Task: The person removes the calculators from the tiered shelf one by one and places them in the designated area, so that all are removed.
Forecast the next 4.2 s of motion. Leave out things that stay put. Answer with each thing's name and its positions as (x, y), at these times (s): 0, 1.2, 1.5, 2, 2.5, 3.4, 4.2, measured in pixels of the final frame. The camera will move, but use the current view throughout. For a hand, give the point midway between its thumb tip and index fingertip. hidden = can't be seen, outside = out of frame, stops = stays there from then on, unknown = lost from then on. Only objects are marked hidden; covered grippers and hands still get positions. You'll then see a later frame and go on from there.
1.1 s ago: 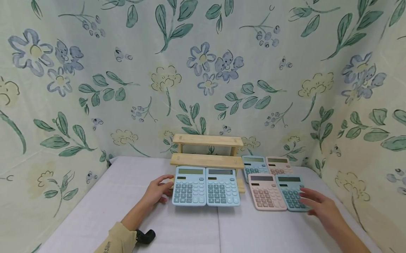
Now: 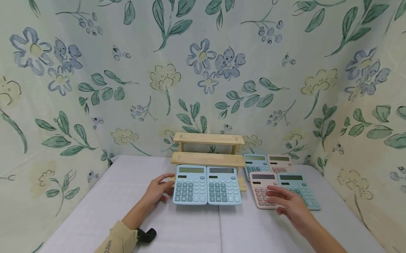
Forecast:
light blue calculator with dark display: (224, 186) (224, 186) (224, 186) (224, 187) (225, 188) (226, 190) (233, 191)
right hand: (271, 192) (245, 196) (241, 196) (241, 197) (242, 199) (243, 201) (251, 202)

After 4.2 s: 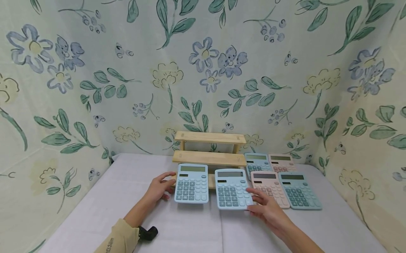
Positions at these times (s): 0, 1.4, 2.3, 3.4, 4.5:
light blue calculator with dark display: (233, 189) (261, 196) (287, 206) (312, 216) (323, 222)
right hand: (251, 199) (281, 207) (309, 218) (335, 228) (347, 238)

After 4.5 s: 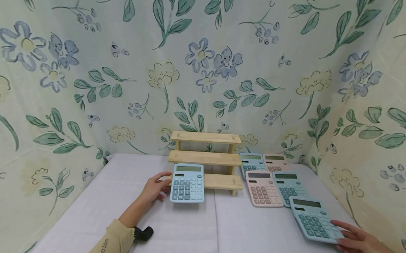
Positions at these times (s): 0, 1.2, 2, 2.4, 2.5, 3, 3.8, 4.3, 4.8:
right hand: (338, 234) (336, 234) (335, 235) (335, 228) (332, 225) (311, 208) (270, 194) (255, 192) (241, 190)

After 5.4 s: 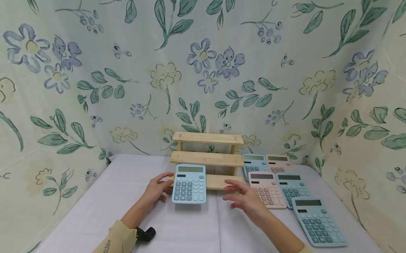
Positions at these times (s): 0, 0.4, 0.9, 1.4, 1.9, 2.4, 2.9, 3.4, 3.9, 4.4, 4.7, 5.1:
light blue calculator with greenish display: (190, 183) (190, 183) (190, 183) (190, 183) (190, 184) (190, 183) (191, 184) (196, 186) (207, 189) (221, 195) (231, 198) (242, 203)
right hand: (228, 188) (220, 188) (213, 190) (207, 190) (205, 191) (204, 192) (204, 192) (211, 194) (222, 196) (237, 203) (249, 208) (260, 212)

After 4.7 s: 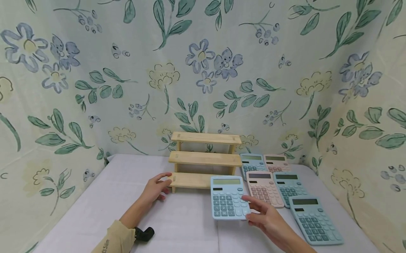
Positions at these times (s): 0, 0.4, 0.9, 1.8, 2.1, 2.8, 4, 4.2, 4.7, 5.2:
light blue calculator with greenish display: (230, 197) (240, 202) (251, 206) (268, 215) (272, 219) (279, 220) stops
right hand: (247, 207) (257, 211) (269, 217) (285, 226) (291, 230) (296, 233) unknown

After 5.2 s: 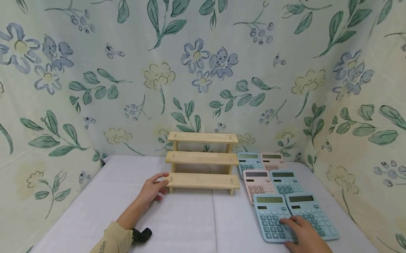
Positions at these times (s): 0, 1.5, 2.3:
right hand: (285, 238) (331, 228) (331, 228)

